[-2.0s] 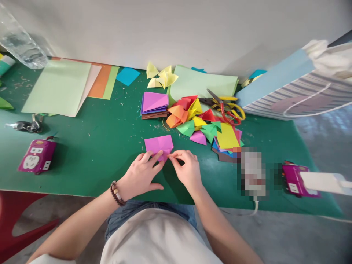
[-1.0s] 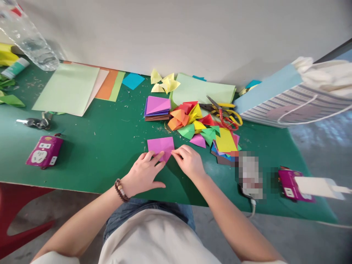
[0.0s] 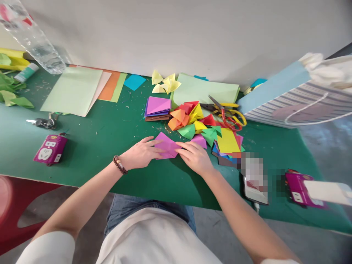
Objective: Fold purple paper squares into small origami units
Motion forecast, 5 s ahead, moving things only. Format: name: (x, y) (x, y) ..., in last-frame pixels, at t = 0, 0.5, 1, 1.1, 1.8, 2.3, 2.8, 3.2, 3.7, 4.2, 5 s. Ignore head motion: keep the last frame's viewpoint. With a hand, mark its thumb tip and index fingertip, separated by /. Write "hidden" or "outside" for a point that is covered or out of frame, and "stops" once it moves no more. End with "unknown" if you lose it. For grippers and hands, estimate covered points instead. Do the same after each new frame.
purple origami paper: (166, 147) (170, 152) stops
left hand: (154, 155)/(166, 158) (163, 178)/(166, 160) (163, 182)/(165, 163) (163, 182)/(165, 164) (164, 182)/(165, 165) (164, 182)/(168, 163) (166, 182)/(169, 164) (168, 182)/(169, 164) (168, 180)/(170, 163) stops
right hand: (180, 152)/(174, 152) (178, 169)/(171, 166) (179, 167)/(173, 167) (179, 167)/(174, 166) (168, 155)/(175, 157) (168, 154)/(175, 156) (167, 153)/(174, 156) (172, 153)/(173, 154) (171, 152)/(173, 155) (176, 166)/(172, 165) (189, 157)/(187, 157)

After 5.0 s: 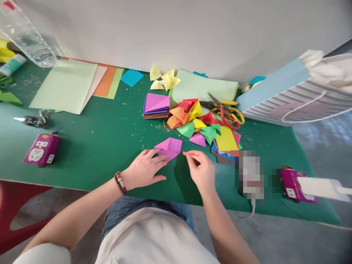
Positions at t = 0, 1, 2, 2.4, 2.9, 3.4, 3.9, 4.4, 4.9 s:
left hand: (166, 179)/(169, 163) (163, 179)/(168, 156) (164, 178)/(169, 156) (160, 182)/(167, 164) (165, 186)/(165, 162) stops
right hand: (188, 156)/(187, 156) (176, 156)/(176, 160) (171, 159)/(170, 161) (188, 152)/(184, 142) (179, 168)/(174, 168) (177, 163)/(174, 162) (170, 154)/(174, 157) (169, 158)/(174, 159) (168, 155)/(174, 158)

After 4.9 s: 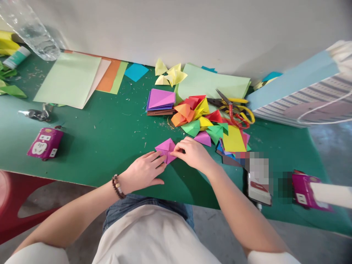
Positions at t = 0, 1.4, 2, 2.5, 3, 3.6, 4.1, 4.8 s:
left hand: (164, 185)/(167, 166) (165, 180)/(172, 162) (169, 193)/(173, 161) (169, 191)/(171, 158) (170, 194)/(172, 164) (180, 192)/(171, 162) stops
right hand: (171, 153)/(177, 156) (171, 152)/(175, 151) (170, 152)/(173, 150) (172, 157)/(173, 162) (177, 166)/(177, 164) (177, 155)/(178, 158) (180, 148)/(181, 151) (179, 148)/(177, 148)

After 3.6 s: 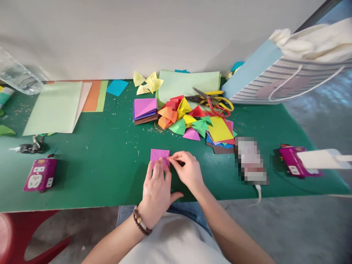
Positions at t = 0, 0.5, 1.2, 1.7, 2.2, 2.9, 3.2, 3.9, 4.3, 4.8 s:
purple origami paper: (160, 158) (160, 159) (160, 159) (160, 160) (160, 160) (160, 160) (160, 160) (161, 160) (159, 149) (160, 131)
left hand: (182, 194)/(167, 166) (182, 195)/(167, 167) (181, 194)/(168, 167) (181, 195)/(169, 167) (181, 195)/(168, 166) (179, 196)/(169, 167) (179, 197)/(169, 168) (177, 193)/(170, 171) (163, 172)/(165, 163) (156, 136)/(155, 127)
right hand: (171, 158)/(172, 160) (172, 151)/(174, 153) (171, 151)/(170, 151) (170, 158)/(170, 162) (170, 170)/(170, 173) (172, 160)/(174, 162) (171, 154)/(175, 155) (170, 166)/(168, 166) (172, 148)/(167, 142) (171, 131)/(168, 125)

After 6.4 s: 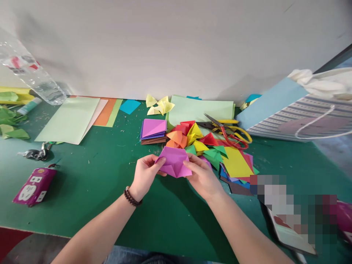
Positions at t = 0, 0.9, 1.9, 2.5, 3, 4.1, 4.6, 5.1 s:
purple origami paper: (174, 162) (176, 166) (172, 164) (170, 162) (172, 161) (166, 165) (168, 166) (171, 169)
left hand: (167, 158)/(163, 166) (174, 167)/(169, 163) (172, 167)/(178, 163) (169, 160)/(171, 160) (168, 159)/(170, 155) (163, 158)/(166, 157) (166, 159)/(169, 161) (166, 165)/(172, 162)
right hand: (183, 160)/(180, 158) (188, 163)/(183, 160) (182, 167)/(169, 161) (177, 169)/(170, 164) (180, 165)/(181, 152) (180, 166)/(169, 165) (181, 168)/(172, 170) (180, 169)/(171, 167)

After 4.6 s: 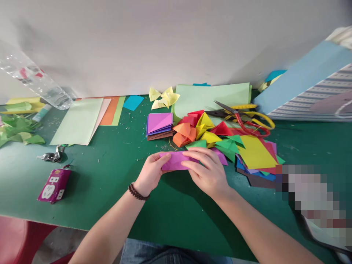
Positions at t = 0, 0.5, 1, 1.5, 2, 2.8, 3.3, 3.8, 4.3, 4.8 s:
purple origami paper: (176, 161) (179, 164) (184, 164) (183, 169) (176, 170) (181, 173) (182, 176) (183, 174) (182, 172) (182, 167)
left hand: (172, 154)/(176, 155) (174, 160)/(180, 157) (179, 170)/(185, 156) (166, 168)/(180, 158) (170, 162)/(177, 159) (175, 165)/(181, 164) (180, 168)/(186, 168) (179, 167)/(184, 164) (179, 166)/(177, 164) (171, 163)/(176, 161)
right hand: (190, 162)/(181, 165) (188, 163)/(178, 162) (186, 162)/(182, 161) (181, 166)/(183, 154) (172, 185)/(176, 160) (182, 163)/(181, 161) (184, 168)/(188, 168) (186, 161)/(186, 164) (188, 156)/(185, 161) (188, 162)/(181, 157)

